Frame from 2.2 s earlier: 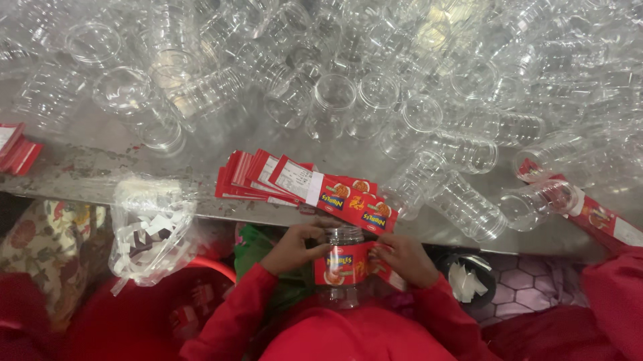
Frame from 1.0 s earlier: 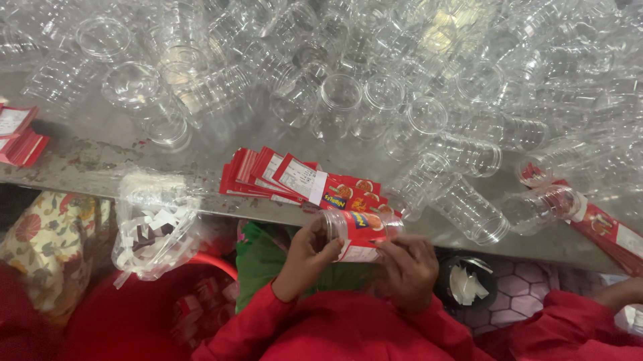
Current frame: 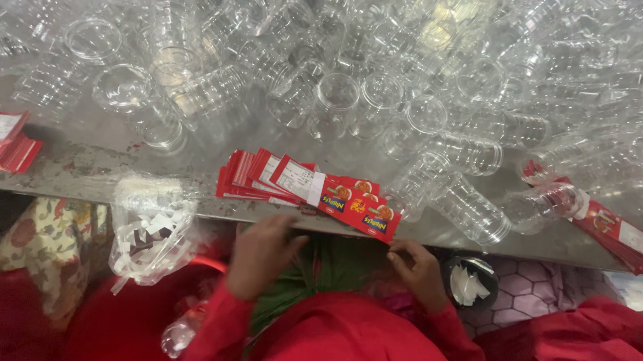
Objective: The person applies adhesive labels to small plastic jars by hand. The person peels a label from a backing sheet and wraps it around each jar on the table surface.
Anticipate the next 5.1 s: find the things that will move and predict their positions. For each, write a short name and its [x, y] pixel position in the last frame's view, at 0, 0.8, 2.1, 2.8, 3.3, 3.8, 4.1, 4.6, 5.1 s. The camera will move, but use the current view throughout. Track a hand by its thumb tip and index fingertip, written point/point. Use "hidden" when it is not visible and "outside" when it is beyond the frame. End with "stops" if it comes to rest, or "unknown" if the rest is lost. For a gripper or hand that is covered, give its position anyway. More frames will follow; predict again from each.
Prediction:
clear plastic jar: [418, 185] [418, 185] [418, 185] [418, 185] [418, 185] [418, 185] [418, 185] [425, 178] [316, 216]
red printed label: [337, 198] [358, 188] [389, 245] [389, 265] [389, 253] [433, 300] [457, 331] [485, 294] [560, 269]
left hand: [303, 240]/[294, 219] [355, 199]/[344, 201] [373, 239]/[367, 240] [379, 260]/[377, 250] [370, 249]/[370, 235] [416, 287]/[433, 281] [457, 268]/[472, 262] [422, 208]/[423, 165] [331, 234]/[312, 169]
right hand: [393, 253]/[396, 248] [418, 242]/[420, 227] [416, 247]/[401, 247] [403, 247]/[402, 239] [428, 256]/[425, 253] [463, 272]/[466, 264] [436, 304]/[428, 298] [499, 280]/[499, 276] [544, 273]/[541, 270]

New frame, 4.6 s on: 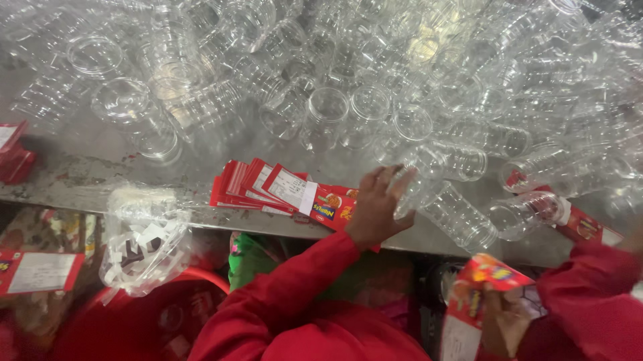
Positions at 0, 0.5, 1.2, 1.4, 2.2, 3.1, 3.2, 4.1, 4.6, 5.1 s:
clear plastic jar: [414, 183] [310, 221] [341, 271] [345, 273] [359, 267] [360, 251] [340, 253] hidden hidden hidden
red printed label: [474, 296] [545, 269] [377, 285] [353, 275] [350, 239] [357, 254] [342, 254] hidden hidden hidden
red printed label: [320, 201] [320, 201] [320, 201] [320, 201] [320, 201] [320, 201] [320, 201] [346, 203] [366, 176] [396, 211]
left hand: [412, 213]/[412, 171] [325, 240]/[305, 176] [340, 265]/[339, 237] [334, 258]/[333, 257] [335, 222]/[330, 235] [348, 259]/[344, 233] [332, 255]/[320, 241] [348, 218]/[347, 216] [355, 179]/[357, 185] [384, 216]/[389, 216]
right hand: [489, 283]/[489, 279] [532, 275]/[529, 272] [386, 277]/[393, 280] [374, 266]/[375, 262] [366, 275]/[371, 245] [371, 248]/[380, 242] [376, 244]/[387, 228] [389, 224]/[392, 207] [410, 256]/[411, 236] [416, 256]/[428, 225]

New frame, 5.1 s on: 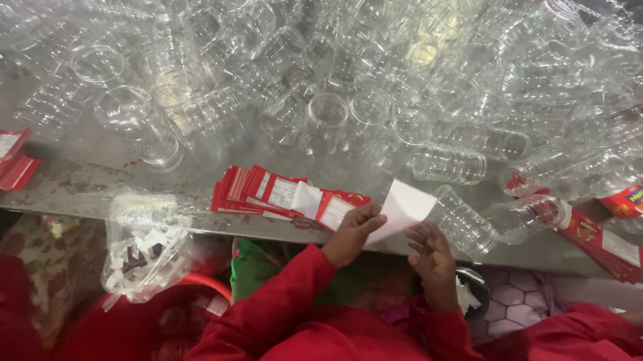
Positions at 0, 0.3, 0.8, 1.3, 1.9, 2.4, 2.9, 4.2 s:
red printed label: [394, 213] [409, 237] [369, 271] [354, 268] [351, 272] [345, 265] [334, 252] [363, 261]
left hand: [382, 218]/[387, 218] [395, 235]/[388, 240] [367, 263]/[365, 250] [352, 259]/[355, 241] [353, 258]/[359, 242] [341, 252]/[340, 244] [267, 209]/[275, 209] [349, 261]/[357, 246]
right hand: [414, 258]/[427, 226] [388, 276]/[390, 252] [394, 252]/[399, 234] [417, 243]/[408, 238] [376, 254]/[374, 245] [427, 238]/[420, 235] [395, 262]/[389, 264] [394, 251]/[388, 253]

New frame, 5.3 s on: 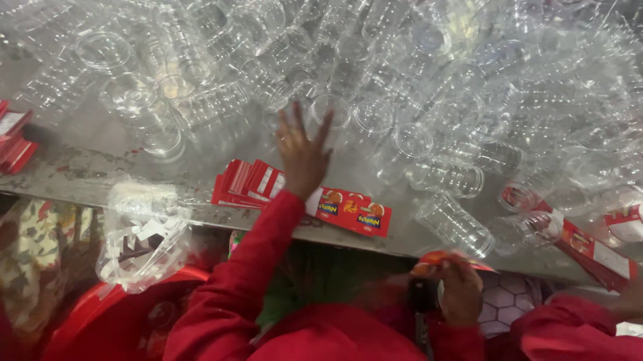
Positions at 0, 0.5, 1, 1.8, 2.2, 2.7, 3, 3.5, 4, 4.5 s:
clear plastic jar: [327, 122] [345, 245] [348, 274] [361, 273] [361, 229] [361, 248] [294, 253] hidden hidden hidden
red printed label: [442, 265] [431, 266] [354, 279] [352, 247] [362, 231] [359, 250] [301, 258] hidden hidden hidden
red printed label: [337, 206] [337, 206] [337, 206] [337, 206] [337, 206] [337, 206] [337, 206] [359, 206] [376, 241] [369, 266]
left hand: [332, 150]/[328, 113] [341, 222]/[342, 205] [335, 260]/[341, 254] [335, 230]/[342, 235] [340, 250]/[342, 225] [355, 258]/[347, 238] [295, 243]/[279, 240] [280, 257]/[271, 239] [380, 275]/[375, 259] [364, 264]/[371, 248]
right hand: [444, 262]/[442, 255] [439, 261]/[436, 257] [376, 271]/[381, 268] [369, 277]/[371, 247] [381, 273]/[377, 248] [370, 255]/[377, 252] [386, 242]/[395, 224] [423, 222]/[420, 218] [396, 267]/[391, 259] [375, 256]/[375, 242]

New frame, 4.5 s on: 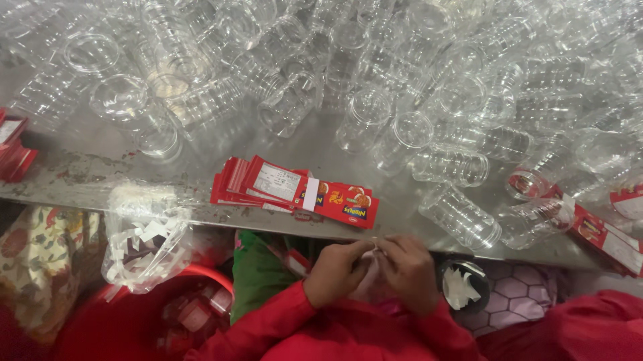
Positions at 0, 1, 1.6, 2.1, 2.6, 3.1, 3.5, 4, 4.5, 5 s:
clear plastic jar: [403, 142] [403, 142] [403, 142] [403, 142] [403, 142] [403, 142] [403, 142] [403, 142] [403, 142] [359, 240]
red printed label: [370, 266] [364, 245] [357, 283] [365, 272] [368, 272] [369, 273] [364, 265] [458, 325] [481, 259] [449, 264]
left hand: [369, 260]/[375, 245] [357, 240]/[345, 244] [361, 275]/[367, 267] [364, 264]/[373, 253] [364, 266]/[374, 256] [363, 269]/[375, 261] [358, 262]/[364, 247] [446, 316]/[466, 304] [402, 171]/[409, 135] [364, 209]/[363, 204]
right hand: [380, 253]/[380, 238] [391, 251]/[383, 251] [388, 256]/[379, 261] [382, 256]/[380, 247] [383, 263]/[382, 253] [381, 267]/[380, 258] [451, 261]/[450, 262] [429, 275]/[425, 267] [473, 260]/[461, 260] [464, 261]/[460, 253]

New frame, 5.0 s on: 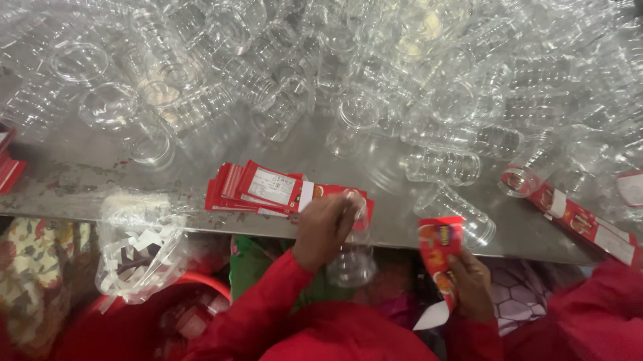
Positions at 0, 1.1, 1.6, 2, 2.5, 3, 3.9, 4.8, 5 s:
clear plastic jar: [350, 241] [344, 269] [344, 215] [351, 232] [357, 252] [279, 256] hidden hidden hidden
red printed label: [440, 261] [345, 263] [348, 244] [356, 235] [358, 257] [290, 261] hidden hidden hidden
red printed label: [309, 196] [309, 196] [319, 186] [313, 203] [308, 250] [389, 250] [347, 257] [322, 245] [363, 267]
left hand: [354, 210]/[353, 204] [333, 240]/[327, 226] [313, 227]/[312, 217] [337, 253]/[335, 237] [347, 260]/[346, 234] [281, 248]/[270, 243] [342, 252]/[347, 244] [323, 234]/[320, 234] [360, 271]/[352, 271]
right hand: [455, 257]/[451, 249] [361, 259]/[360, 244] [366, 265]/[360, 252] [374, 252]/[375, 246] [374, 249]/[380, 245] [433, 227]/[428, 231] [356, 281]/[354, 267] [427, 266]/[399, 224] [376, 252]/[367, 245]

